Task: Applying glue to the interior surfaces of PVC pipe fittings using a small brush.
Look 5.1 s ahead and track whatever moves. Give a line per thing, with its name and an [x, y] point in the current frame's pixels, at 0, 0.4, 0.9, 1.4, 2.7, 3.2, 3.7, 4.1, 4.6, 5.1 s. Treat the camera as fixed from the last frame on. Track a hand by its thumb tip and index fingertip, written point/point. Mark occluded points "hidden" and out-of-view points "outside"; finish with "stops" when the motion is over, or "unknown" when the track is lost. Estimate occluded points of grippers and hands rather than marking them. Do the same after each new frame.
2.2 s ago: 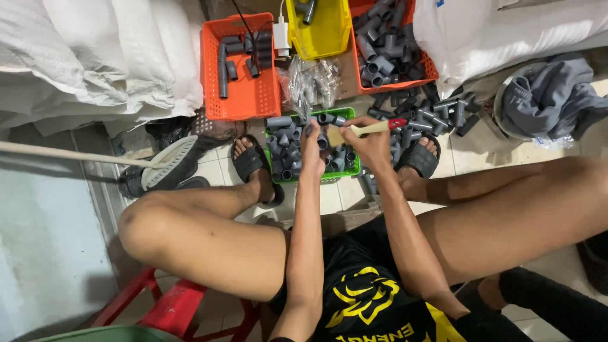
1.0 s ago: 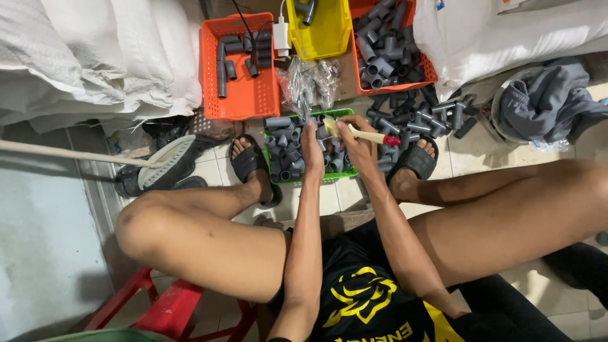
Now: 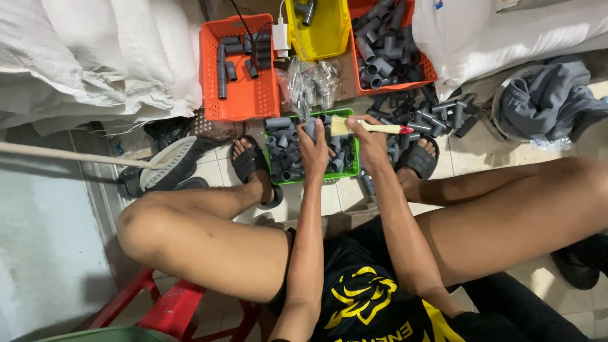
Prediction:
small paintbrush with cream handle and red tip: [371, 127] [368, 132] [373, 131] [376, 129] [372, 131] [373, 131] [369, 129] [344, 145] [363, 136] [358, 136]
gray PVC tee fitting: [312, 130] [317, 127] [321, 124] [317, 128] [330, 116] [324, 123] [314, 130] [314, 128] [320, 133] [311, 127]
left hand: [317, 122]/[308, 121] [324, 114]/[306, 116] [319, 115]/[312, 116] [325, 123]/[315, 131] [326, 136]/[331, 109] [323, 121]/[320, 113] [320, 120]/[315, 124] [294, 117]/[300, 116] [304, 118]/[318, 118] [290, 119]/[301, 119]
right hand: [346, 119]/[349, 116] [344, 122]/[346, 120] [345, 122]/[348, 118] [347, 121]/[351, 115] [342, 121]/[347, 118] [342, 125]/[348, 117] [342, 120]/[346, 116] [321, 144]/[319, 134] [338, 124]/[341, 116] [328, 135]/[332, 126]

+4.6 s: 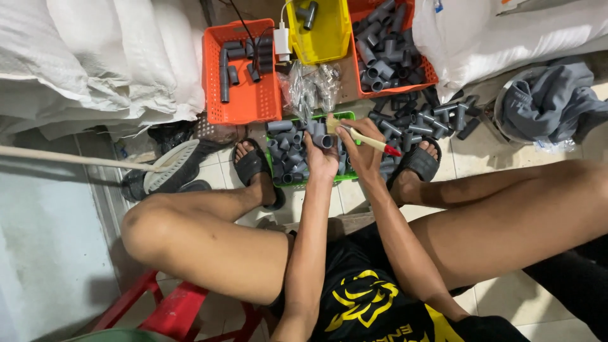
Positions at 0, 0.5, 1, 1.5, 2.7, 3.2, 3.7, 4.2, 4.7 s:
small paintbrush with cream handle and red tip: [363, 139] [358, 139] [356, 138] [361, 137] [349, 141] [341, 129] [408, 82] [394, 95] [359, 123]
gray PVC tee fitting: [321, 136] [312, 130] [318, 130] [319, 132] [316, 137] [328, 131] [395, 79] [394, 46] [394, 46]
left hand: [305, 121]/[319, 121] [291, 122]/[302, 122] [302, 125]/[318, 120] [309, 125]/[308, 132] [316, 133]/[306, 136] [320, 130]/[321, 128] [332, 142]/[327, 144] [338, 162]/[318, 154] [328, 177]/[326, 167]
right hand: [338, 127]/[341, 119] [328, 138]/[332, 129] [336, 130]/[337, 124] [342, 130]/[343, 128] [327, 154]/[328, 148] [329, 140]/[340, 149] [392, 88]/[386, 102] [380, 98]/[376, 113] [354, 129]/[350, 142]

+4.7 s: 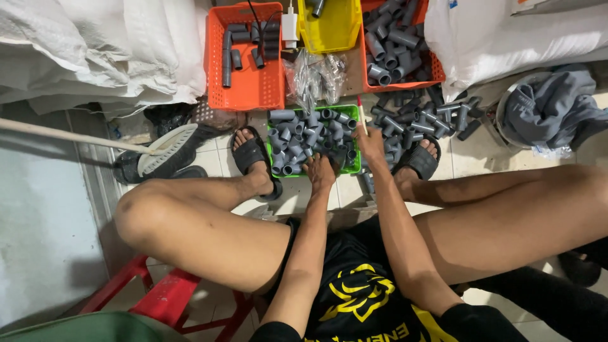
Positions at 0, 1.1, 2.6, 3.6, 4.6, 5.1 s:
small paintbrush with cream handle and red tip: [362, 117] [389, 115] [370, 118] [367, 126] [353, 132] [342, 138]
gray PVC tee fitting: hidden [326, 122] [335, 111] [320, 138] [315, 132] [312, 135]
left hand: [327, 170]/[325, 160] [336, 125]/[327, 113] [321, 115]/[324, 102] [310, 118]/[316, 122] [309, 115]/[310, 125] [294, 119]/[318, 124]
right hand: [357, 123]/[352, 136] [369, 112]/[371, 109] [352, 113]/[357, 111] [349, 130]/[352, 125] [335, 135]/[335, 128] [327, 145]/[328, 140]

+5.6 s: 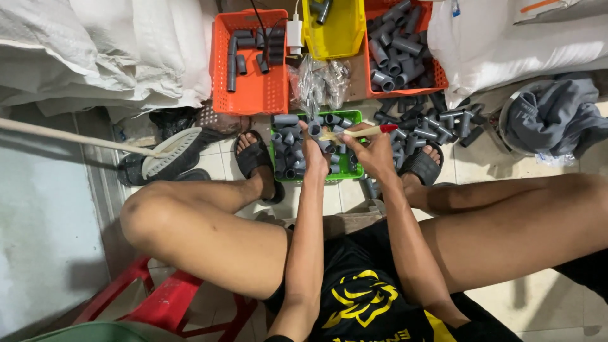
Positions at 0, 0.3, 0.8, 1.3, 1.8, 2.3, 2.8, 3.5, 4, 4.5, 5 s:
small paintbrush with cream handle and red tip: [360, 133] [366, 133] [373, 133] [357, 139] [369, 134] [392, 124] [387, 124] [379, 126] [401, 122] [399, 112] [382, 112]
gray PVC tee fitting: [320, 138] [315, 131] [321, 127] [311, 130] [317, 128] [331, 122] [334, 129] [337, 126] [343, 121] [342, 136] [340, 147]
left hand: [300, 121]/[320, 125] [300, 123]/[316, 117] [302, 123]/[319, 114] [295, 129]/[309, 117] [293, 122]/[310, 114] [307, 119]/[322, 112] [316, 121]/[331, 110] [325, 118]/[327, 105] [339, 120]/[337, 104] [334, 120]/[343, 144] [337, 127]/[330, 151]
right hand: [343, 136]/[345, 130] [349, 135]/[351, 130] [361, 127]/[361, 133] [341, 131]/[343, 130] [347, 131]/[352, 129] [382, 116]/[381, 119] [374, 120]/[374, 119] [358, 122]/[362, 121] [384, 116]/[390, 119] [380, 112]/[382, 110] [362, 118]/[366, 126]

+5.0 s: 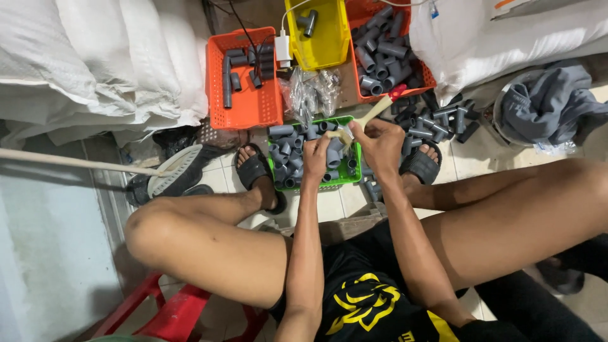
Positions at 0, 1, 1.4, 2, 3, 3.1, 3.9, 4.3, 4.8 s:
small paintbrush with cream handle and red tip: [368, 116] [374, 117] [383, 117] [352, 137] [344, 144] [340, 146] [361, 132] stops
gray PVC tee fitting: [333, 152] [333, 147] [335, 142] [321, 142] [313, 133] [310, 132] [328, 133] [324, 132] [323, 128]
left hand: [329, 133]/[324, 157] [320, 121]/[335, 141] [320, 121]/[336, 119] [309, 125]/[308, 124] [303, 118]/[308, 121] [300, 119]/[306, 121] [321, 125]/[324, 116] [315, 127]/[317, 120] [314, 128]/[308, 119]
right hand: [349, 123]/[354, 130] [351, 124]/[361, 123] [357, 115]/[364, 117] [336, 139]/[343, 137] [327, 145]/[330, 145] [326, 150]/[331, 147] [345, 133]/[351, 133] [344, 139]/[350, 138] [344, 133]/[348, 131]

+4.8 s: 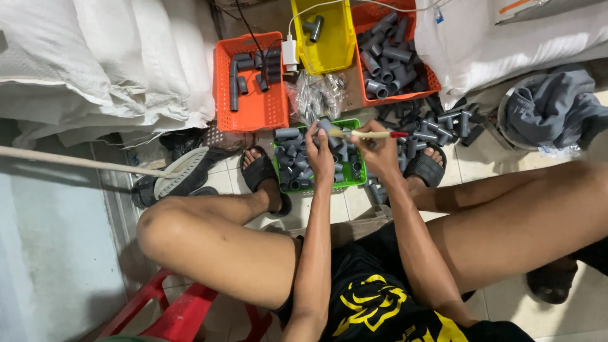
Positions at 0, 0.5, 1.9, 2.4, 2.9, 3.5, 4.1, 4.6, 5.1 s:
small paintbrush with cream handle and red tip: [368, 134] [373, 131] [367, 121] [370, 123] [380, 124] [383, 128] [380, 127] [374, 130] [379, 129]
left hand: [319, 131]/[313, 122] [329, 130]/[325, 124] [319, 124]/[317, 125] [316, 128]/[314, 131] [328, 132]/[319, 129] [340, 133]/[330, 123] [322, 128]/[328, 126] [314, 130]/[320, 123] [313, 127]/[320, 131]
right hand: [349, 136]/[353, 134] [353, 134]/[358, 133] [357, 123]/[361, 119] [352, 125]/[353, 124] [362, 124]/[367, 124] [359, 125]/[367, 129] [350, 123]/[362, 123] [353, 134]/[361, 133] [359, 132]/[366, 131]

